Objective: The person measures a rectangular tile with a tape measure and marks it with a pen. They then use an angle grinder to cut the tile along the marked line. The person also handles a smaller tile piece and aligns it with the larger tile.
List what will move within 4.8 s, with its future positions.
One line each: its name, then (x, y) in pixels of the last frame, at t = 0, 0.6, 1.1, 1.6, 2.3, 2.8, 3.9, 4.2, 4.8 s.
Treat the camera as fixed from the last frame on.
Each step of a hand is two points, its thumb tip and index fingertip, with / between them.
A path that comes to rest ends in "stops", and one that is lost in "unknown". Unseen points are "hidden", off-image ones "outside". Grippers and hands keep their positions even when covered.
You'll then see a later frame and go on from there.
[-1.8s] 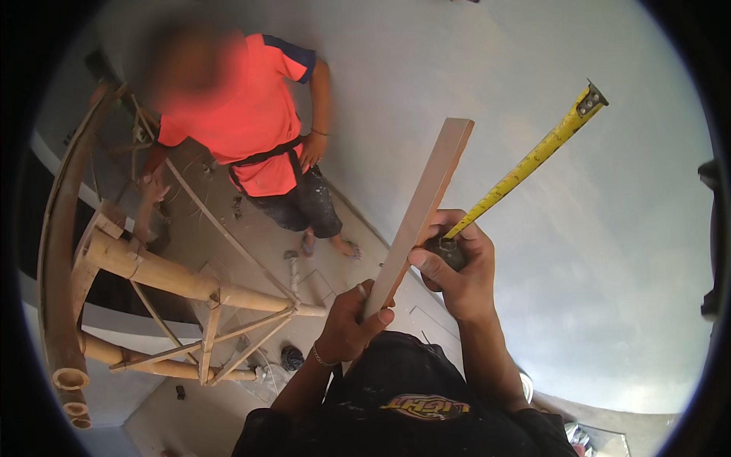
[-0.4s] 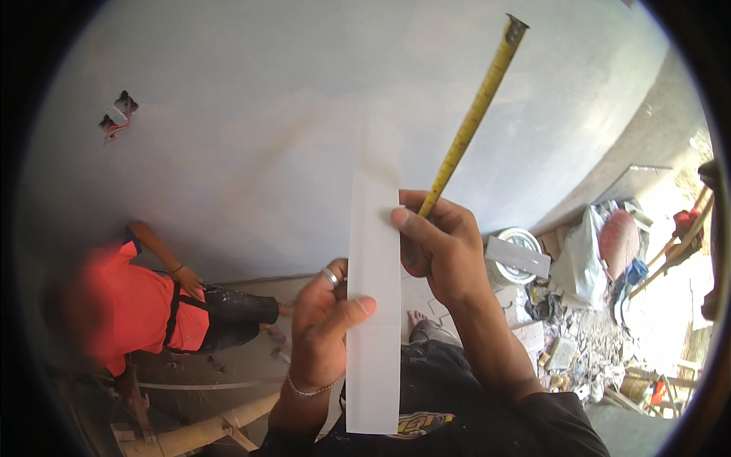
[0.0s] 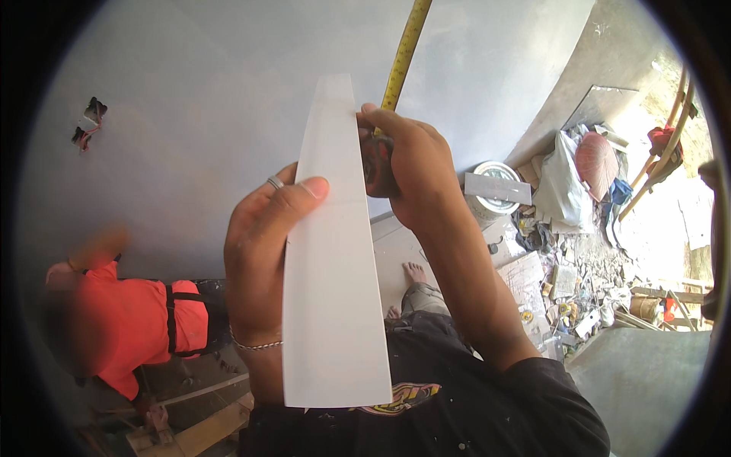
long white tile strip: (331, 211) (295, 222) (378, 209) (326, 231) (349, 300) (369, 298) (501, 372) (535, 335) (456, 142)
tape measure with extended yellow blade: (378, 162) (352, 170) (412, 195) (372, 231) (393, 285) (416, 293) (503, 370) (551, 332) (484, 149)
left hand: (308, 173)/(344, 183) (264, 185)/(304, 207) (386, 264)/(385, 243) (301, 271)/(294, 252) (281, 287)/(285, 276) (309, 269)/(304, 258) (340, 315)/(340, 319) (388, 268)/(386, 271) (441, 128)/(454, 142)
right hand: (369, 109)/(353, 126) (338, 111)/(325, 134) (380, 166)/(388, 174) (346, 233)/(357, 232) (374, 288)/(379, 283) (396, 298)/(398, 288) (500, 373)/(502, 371) (538, 335)/(541, 334) (468, 137)/(468, 141)

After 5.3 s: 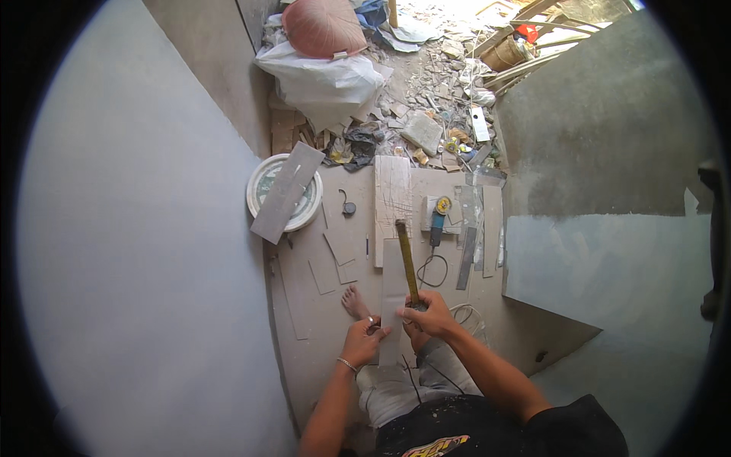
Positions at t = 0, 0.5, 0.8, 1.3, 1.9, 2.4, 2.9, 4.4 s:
long white tile strip: (392, 302) (394, 251) (393, 227) (393, 216) stops
tape measure with extended yellow blade: (417, 307) (411, 253) (407, 231) (401, 209) (422, 282) (437, 343) (413, 359) (413, 380)
left hand: (389, 328)/(387, 323) (395, 265)/(391, 263) (394, 243)/(389, 238) (393, 227)/(386, 222) (317, 310)/(314, 314) (338, 288)/(335, 290) (333, 282)/(330, 281) (329, 344)/(328, 340)
right hand: (398, 313)/(403, 310) (400, 250)/(403, 252) (398, 228)/(400, 229) (395, 213)/(401, 212) (446, 341)/(445, 340) (429, 339)/(430, 340) (407, 354)/(407, 354) (405, 376)/(404, 375)

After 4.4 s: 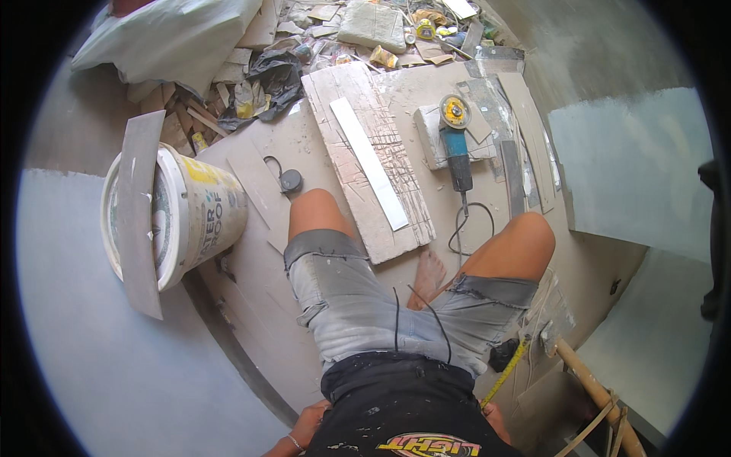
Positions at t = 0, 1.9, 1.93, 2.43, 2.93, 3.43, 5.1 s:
tape measure with extended yellow blade: (484, 409) hidden hidden hidden (503, 346) (541, 309) (461, 211)
left hand: (338, 420)/(337, 411) (358, 385)/(364, 388) (358, 386)/(363, 389) (352, 393)/(351, 395) (350, 393)/(351, 395) (260, 353)/(266, 355) (387, 226)/(384, 225)
right hand: (472, 408)/(471, 404) (486, 368)/(483, 365) (487, 368)/(484, 364) (493, 365)/(490, 363) (493, 356)/(491, 354) (540, 280)/(531, 287) (445, 203)/(447, 204)

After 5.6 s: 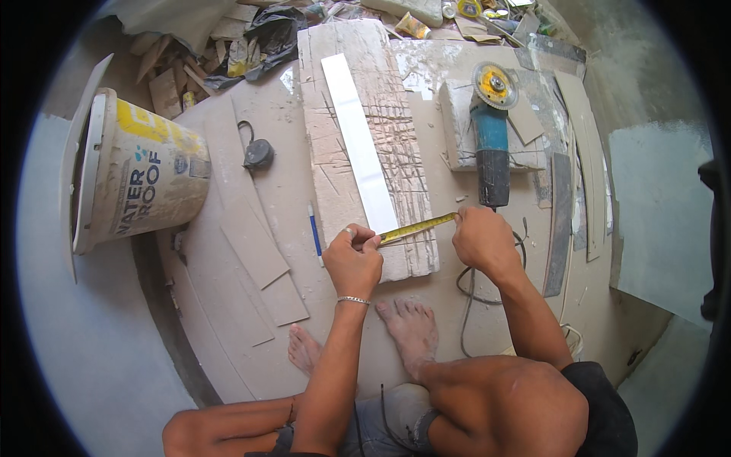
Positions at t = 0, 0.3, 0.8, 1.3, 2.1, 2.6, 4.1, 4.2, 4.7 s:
tape measure with extended yellow blade: (471, 226) (470, 236) (452, 243) (450, 250) (450, 251) (444, 249) (456, 253) (453, 252) (399, 238)
blue pen: (315, 234) (315, 234) (315, 234) (315, 234) (332, 237) (312, 186) (413, 212) (410, 213) (400, 218)
left hand: (371, 239)/(371, 239) (371, 239)/(370, 241) (370, 246)/(370, 244) (374, 249)/(376, 244) (410, 238)/(401, 217) (398, 239)/(395, 228) (382, 239)/(384, 231) stops
right hand: (463, 223)/(467, 226) (462, 230)/(467, 236) (446, 246)/(456, 227) (452, 244)/(464, 214) (334, 210)/(331, 216) (331, 198)/(325, 191) (412, 223)/(413, 218) (411, 226)/(411, 220) (405, 233)/(407, 226)

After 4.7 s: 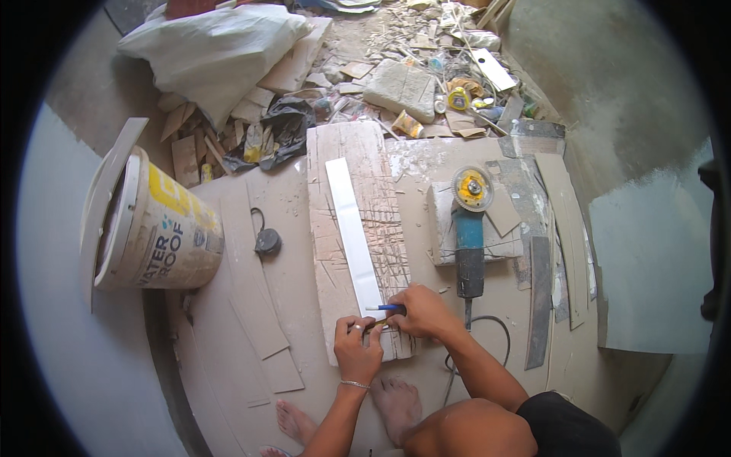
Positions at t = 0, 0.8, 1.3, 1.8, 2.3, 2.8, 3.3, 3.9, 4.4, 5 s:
tape measure with extended yellow blade: (388, 324) (387, 325) (391, 324) (436, 330) (426, 331) (433, 340) (434, 340) (431, 335) stops
blue pen: (389, 307) (391, 309) (400, 306) (367, 303) (550, 275) (528, 180) (524, 221) (553, 248) (549, 210) (543, 250)
left hand: (376, 328)/(371, 322) (369, 325)/(365, 322) (372, 323)/(368, 319) (351, 325)/(351, 323) (347, 322)/(346, 318) (350, 336)/(343, 326) (349, 336)/(344, 326) (348, 328)/(346, 319) (354, 329)/(347, 317) (369, 328)/(360, 323)
right hand: (393, 320)/(396, 314) (394, 323)/(398, 315) (397, 325)/(400, 316) (381, 320)/(382, 312) (537, 269)/(539, 271) (535, 187)/(535, 187) (529, 215)/(530, 215) (555, 236)/(557, 234) (544, 214)/(549, 214) (588, 228)/(590, 226)

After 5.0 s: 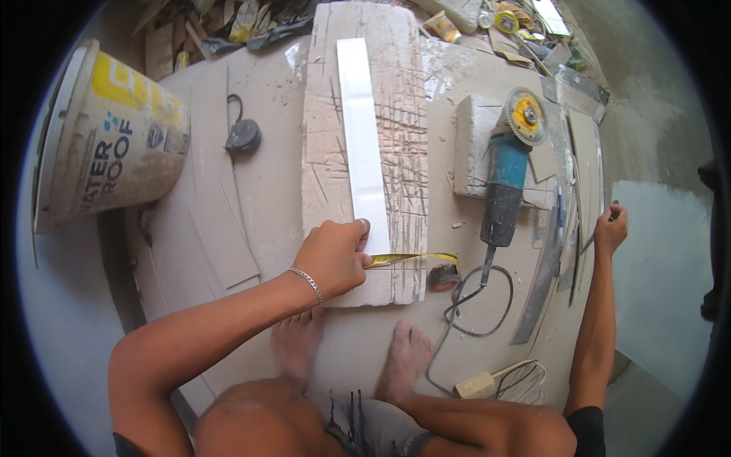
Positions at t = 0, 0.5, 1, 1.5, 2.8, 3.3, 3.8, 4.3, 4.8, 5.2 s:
tape measure with extended yellow blade: (443, 278) (440, 274) (430, 267) (401, 265) (449, 262) (450, 263) (450, 265) (436, 273) (443, 271) (443, 270)
thin grey tile sliver: (596, 232) (454, 284) (420, 269) (420, 267) (423, 275) (424, 270) (424, 269) (436, 276) (401, 287) (400, 290)
left hand: (362, 259)/(352, 252) (359, 269)/(368, 263) (360, 268)/(364, 261) (362, 268)/(360, 259) (360, 275)/(375, 263) (360, 272)/(365, 265) (356, 275)/(374, 265) (364, 275)/(379, 264) (359, 278)/(378, 266) (359, 277)/(380, 265)
right hand: (610, 207)/(612, 206) (445, 278)/(461, 262) (408, 263)/(407, 257) (408, 262)/(407, 257) (411, 274)/(409, 259) (410, 266)/(409, 259) (410, 262)/(410, 258) (428, 280)/(439, 261) (395, 283)/(399, 284) (391, 282)/(394, 284)

